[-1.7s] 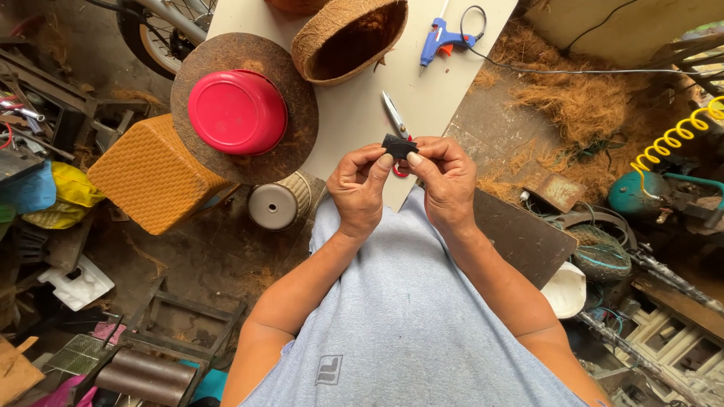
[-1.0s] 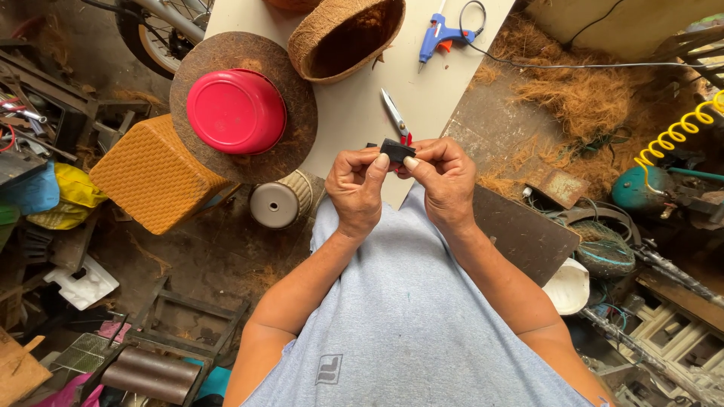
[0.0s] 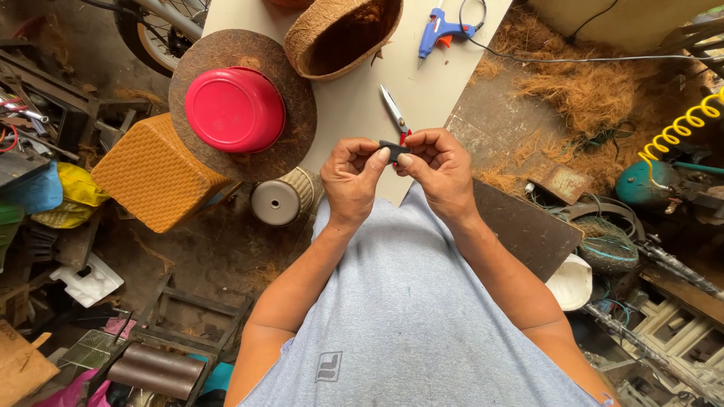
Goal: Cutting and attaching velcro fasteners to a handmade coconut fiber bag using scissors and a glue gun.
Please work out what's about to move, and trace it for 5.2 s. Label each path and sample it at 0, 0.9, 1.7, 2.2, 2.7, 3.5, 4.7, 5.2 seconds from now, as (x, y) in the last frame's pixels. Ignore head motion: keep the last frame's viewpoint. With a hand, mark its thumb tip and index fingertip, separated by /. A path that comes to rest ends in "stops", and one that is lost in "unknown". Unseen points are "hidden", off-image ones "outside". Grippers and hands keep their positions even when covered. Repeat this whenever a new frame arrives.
small coconut fiber bag: (343, 36) (343, 36) (343, 36) (343, 36) (343, 36) (326, 25) (358, 114) (368, 110)
large coconut fiber bag: (290, 3) (290, 3) (290, 3) (290, 3) outside outside outside outside
short black velcro piece: (394, 150) (399, 165) (410, 138) (433, 131) (439, 141) hidden (409, 4) outside
left hand: (383, 151)/(373, 147) (391, 161)/(386, 153) (354, 116)/(352, 103) outside outside outside (322, 118)/(308, 66) (344, 150)/(326, 98)
right hand: (403, 156)/(408, 139) (405, 162)/(406, 141) (416, 140)/(412, 136) (439, 136)/(438, 129) (445, 145)/(444, 139) (360, 17)/(352, 16) (419, 12)/(421, 8) outside

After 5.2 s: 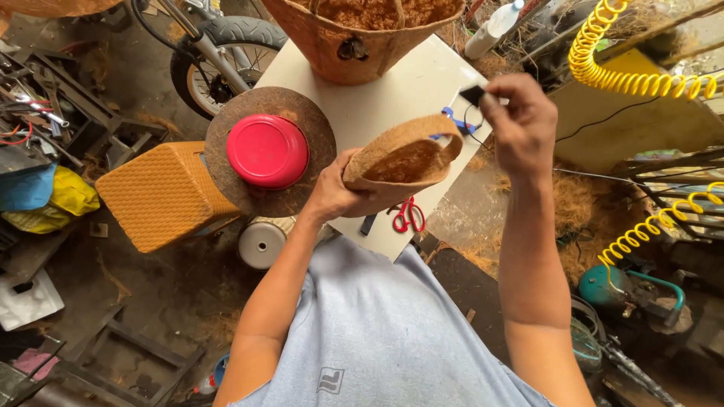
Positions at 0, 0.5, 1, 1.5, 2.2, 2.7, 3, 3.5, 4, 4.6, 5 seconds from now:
small coconut fiber bag: (398, 167) (334, 168) (335, 34) (345, 46) (353, 114) stops
large coconut fiber bag: (360, 36) (353, 17) (576, 42) (453, 191) (399, 216) (404, 221) (396, 209) (394, 205) (393, 210) stops
short black velcro piece: (473, 95) (404, 36) hidden hidden (440, 251) (483, 246) (493, 206) (457, 201) (438, 206) (423, 254) (410, 261)
left hand: (374, 195)/(366, 151) (315, 197)/(298, 164) (334, 77)/(298, 54) (341, 91)/(299, 60) (341, 238)/(336, 208) (334, 228)/(342, 216) (335, 214)/(341, 201) (348, 217)/(346, 188) (378, 246)/(364, 230) (421, 271)/(421, 266) (420, 280)/(422, 279)
right hand: (482, 92)/(481, 87) (413, 27)/(408, 16) (610, 145)/(621, 131) (501, 248)/(498, 236) (448, 251)/(445, 250) (487, 245)/(487, 244) (502, 209)/(500, 205) (464, 205)/(462, 196) (452, 212)/(452, 200) (430, 258)/(435, 245) (422, 272)/(423, 267)

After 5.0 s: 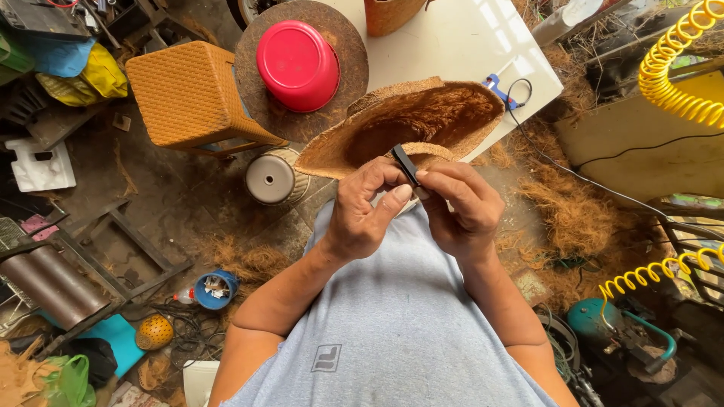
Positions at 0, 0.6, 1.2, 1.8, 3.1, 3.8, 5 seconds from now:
short black velcro piece: (405, 165) (404, 174) (411, 178) (412, 174) (424, 179) (441, 184) (398, 184)
short black velcro piece: hidden hidden hidden hidden (459, 167) (463, 199) hidden
left hand: (409, 184)/(411, 187) (403, 189)/(405, 195) (409, 191)/(408, 199) (410, 190)/(408, 198) (421, 187)/(414, 191) (434, 188)/(430, 176) (386, 191)/(390, 190)
right hand: (414, 184)/(417, 177) (413, 189)/(413, 193) (427, 188)/(425, 187) (426, 182)/(423, 181) (482, 178)/(481, 177) (475, 195)/(479, 186) (463, 158)/(463, 154)

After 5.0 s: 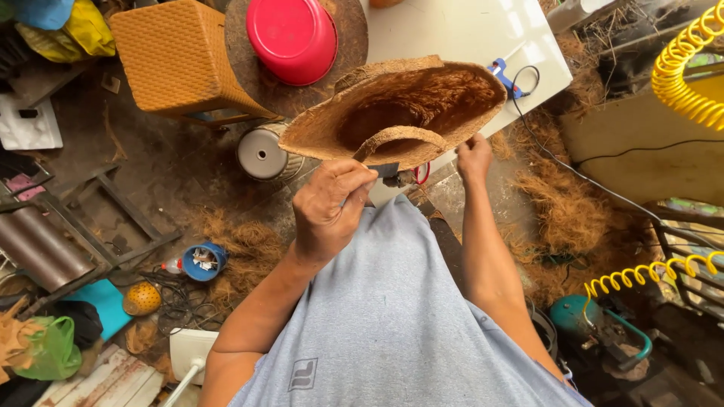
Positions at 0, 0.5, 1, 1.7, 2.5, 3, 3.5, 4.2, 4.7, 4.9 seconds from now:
short black velcro piece: (385, 171) (404, 136) (427, 113) hidden hidden (545, 145) (510, 169) (485, 171) (485, 173) (481, 166)
short black velcro piece: hidden hidden hidden hidden hidden (558, 136) (505, 161) (513, 177) (485, 194) (483, 183)
left hand: (372, 177)/(376, 176) (390, 138)/(401, 125) (377, 121)/(382, 99) (441, 226)/(453, 213) (472, 210)/(477, 191) (540, 156)/(537, 123) (506, 167)/(507, 162) (467, 186)/(484, 185) (461, 185)/(485, 181) (460, 177)/(470, 158)
right hand: (462, 147)/(463, 142) (436, 134)/(440, 115) (439, 107)/(436, 108) (469, 153)/(469, 149) (457, 144)/(462, 137) (535, 155)/(572, 135) (528, 158)/(526, 151) (527, 172)/(529, 162) (498, 181)/(502, 180) (496, 174)/(500, 169)

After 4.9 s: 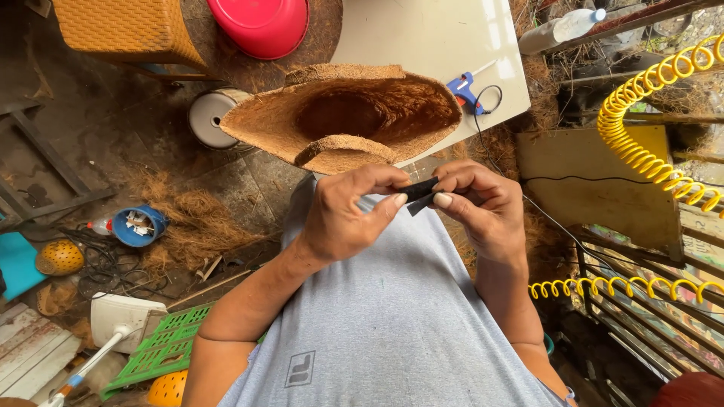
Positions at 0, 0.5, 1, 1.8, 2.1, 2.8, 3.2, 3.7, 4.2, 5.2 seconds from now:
large coconut fiber bag: (342, 119) (342, 119) (342, 119) (342, 119) (342, 119) (342, 119) (342, 119) (342, 119) (342, 119) (339, 93)
short black velcro piece: (419, 189) (420, 182) (421, 180) (417, 181) (417, 181) (419, 180) (412, 185) (409, 189) (435, 114) (354, 50)
left hand: (397, 198)/(408, 182) (401, 189)/(406, 176) (402, 187)/(406, 177) (403, 188)/(399, 177) (403, 188)/(399, 178) (403, 187)/(394, 163) (402, 185)/(393, 167) (400, 185)/(399, 177) (285, 112)/(265, 89) (311, 36)/(330, 41)
right hand: (433, 199)/(438, 194) (434, 183)/(438, 180) (437, 176)/(440, 176) (425, 180)/(431, 175) (425, 180)/(432, 174) (435, 171)/(441, 155) (423, 177)/(426, 162) (413, 194)/(411, 182) (439, 119)/(443, 108) (366, 51)/(363, 44)

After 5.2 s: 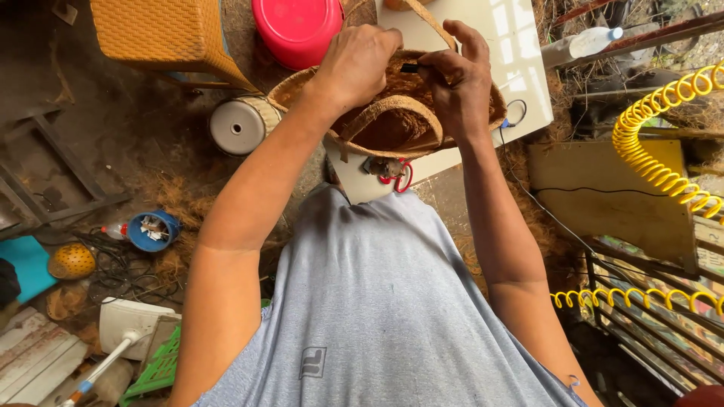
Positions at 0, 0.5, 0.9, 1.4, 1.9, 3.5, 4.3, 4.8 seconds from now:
short black velcro piece: (411, 68) (402, 65) (406, 67) (404, 62) (406, 62) (413, 57) (415, 46) hidden
left hand: (367, 54)/(385, 59) (378, 54)/(392, 53) (396, 68)/(400, 49) (396, 69)/(400, 52) (403, 71)/(401, 58) (340, 40)/(346, 32) unknown
right hand: (422, 69)/(420, 62) (410, 69)/(413, 62) (410, 70)/(413, 64) (413, 66)/(419, 67) (412, 66)/(423, 65) (425, 57)/(434, 53) (450, 63)/(452, 30) (508, 146)/(510, 137)

